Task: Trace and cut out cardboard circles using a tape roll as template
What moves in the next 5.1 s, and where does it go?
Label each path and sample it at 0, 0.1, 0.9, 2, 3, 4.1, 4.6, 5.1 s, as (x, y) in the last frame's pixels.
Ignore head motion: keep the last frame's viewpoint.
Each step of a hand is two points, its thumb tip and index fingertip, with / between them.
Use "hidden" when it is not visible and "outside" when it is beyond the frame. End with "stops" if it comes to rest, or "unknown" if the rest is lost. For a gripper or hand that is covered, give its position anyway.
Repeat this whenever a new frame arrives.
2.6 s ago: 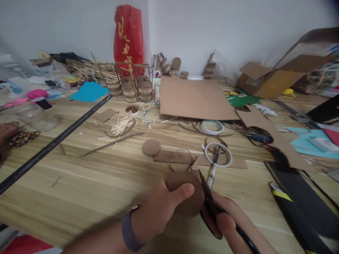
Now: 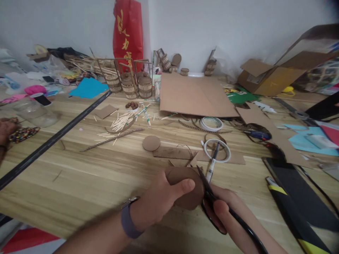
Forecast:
left hand: (197, 180)/(198, 175) (197, 180)/(198, 175) (198, 180)/(200, 177) (201, 184)/(201, 179) (202, 186)/(201, 177) (200, 187)/(198, 192) (202, 188)/(202, 186) (200, 191)/(201, 194)
right hand: (217, 205)/(206, 218) (218, 205)/(207, 219) (213, 202)/(200, 212) (222, 212)/(201, 208) (215, 204)/(205, 218) (218, 207)/(205, 218) (218, 208)/(204, 218) (217, 210)/(203, 213)

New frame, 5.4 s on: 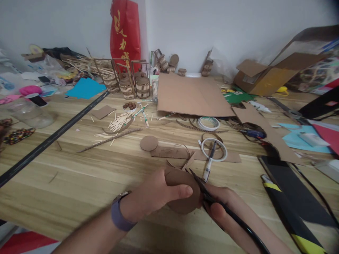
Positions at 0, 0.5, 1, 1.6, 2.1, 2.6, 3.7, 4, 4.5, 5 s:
large brown cardboard circle: (183, 191) (183, 193) (181, 193) (180, 195) (187, 201) (185, 185) (181, 181) (182, 182) stops
black scissors: (207, 196) (206, 198) (205, 197) (205, 198) (211, 186) (210, 188) (204, 190) (204, 191) stops
left hand: (196, 192)/(198, 188) (197, 196)/(200, 196) (197, 197)/(202, 198) (200, 199)/(200, 200) (191, 207)/(195, 199) (200, 187)/(197, 174) (189, 175)/(187, 169) (191, 177)/(185, 170) (192, 178)/(189, 170) (192, 180)/(189, 172)
right hand: (213, 206)/(203, 215) (217, 213)/(204, 214) (212, 207)/(202, 220) (208, 207)/(206, 221) (195, 184)/(197, 193) (190, 189)/(201, 197) (199, 197)/(204, 212) (200, 198)/(206, 216) (200, 203)/(183, 194) (202, 203)/(180, 189)

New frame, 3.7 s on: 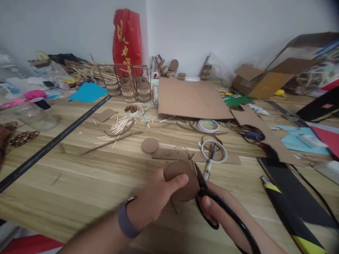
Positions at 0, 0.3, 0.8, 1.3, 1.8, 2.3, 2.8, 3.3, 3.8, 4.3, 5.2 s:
large brown cardboard circle: (181, 181) (182, 183) (183, 184) (183, 185) (184, 186) (183, 186) (180, 184) (184, 189) (183, 189) (183, 189) (183, 192)
left hand: (189, 176)/(187, 170) (191, 177)/(186, 171) (192, 178)/(189, 171) (192, 180)/(189, 173) (193, 181)/(188, 175) (194, 180)/(191, 174) (190, 174)/(186, 170) (196, 181)/(195, 178) (196, 182)/(195, 176) (195, 181)/(192, 175) (196, 187)/(192, 182)
right hand: (199, 195)/(204, 212) (200, 196)/(206, 215) (200, 202)/(184, 194) (201, 201)/(181, 190) (201, 194)/(202, 212) (201, 196)/(196, 207) (207, 205)/(199, 208) (206, 201)/(188, 200) (203, 198)/(186, 198) (205, 200)/(204, 212) (210, 208)/(201, 212)

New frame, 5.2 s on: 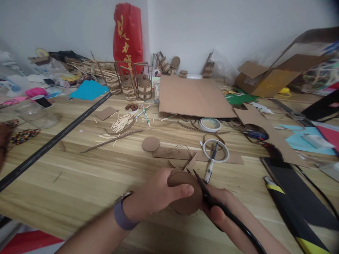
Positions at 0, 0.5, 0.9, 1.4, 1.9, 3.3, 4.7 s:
large brown cardboard circle: (185, 193) (184, 194) (183, 194) (181, 194) (182, 197) (180, 181) (179, 183)
black scissors: (208, 197) (207, 197) (205, 197) (204, 197) (204, 199) (202, 192) (202, 192)
left hand: (198, 188)/(193, 182) (196, 188)/(190, 182) (197, 190)/(194, 186) (196, 193)/(194, 190) (198, 197)/(196, 193) (192, 174)/(189, 169) (189, 172)/(184, 167)
right hand: (213, 210)/(202, 212) (210, 208)/(208, 216) (210, 208)/(208, 216) (210, 214)/(206, 217) (208, 214)/(204, 219) (203, 202)/(197, 208) (201, 197)/(202, 211)

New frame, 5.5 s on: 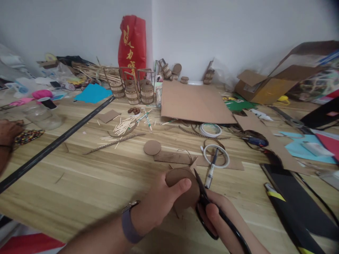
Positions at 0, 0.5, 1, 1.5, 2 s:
left hand: (194, 178)/(190, 175) (194, 178)/(193, 175) (196, 184)/(196, 183) (197, 185)/(196, 182) (198, 185)/(198, 185)
right hand: (206, 205)/(205, 221) (214, 207)/(199, 218) (218, 213)/(208, 222) (214, 211)/(205, 223) (211, 204)/(201, 222)

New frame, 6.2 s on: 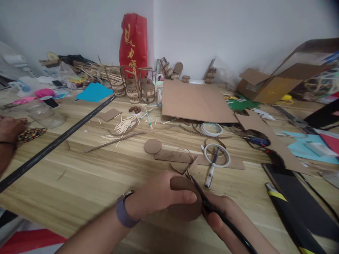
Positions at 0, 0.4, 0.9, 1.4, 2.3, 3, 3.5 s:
left hand: (203, 198)/(201, 196) (198, 186)/(194, 181) (200, 191)/(195, 186) (201, 192)/(197, 184) (199, 192)/(195, 187) (205, 204)/(196, 197) (201, 203)/(192, 198)

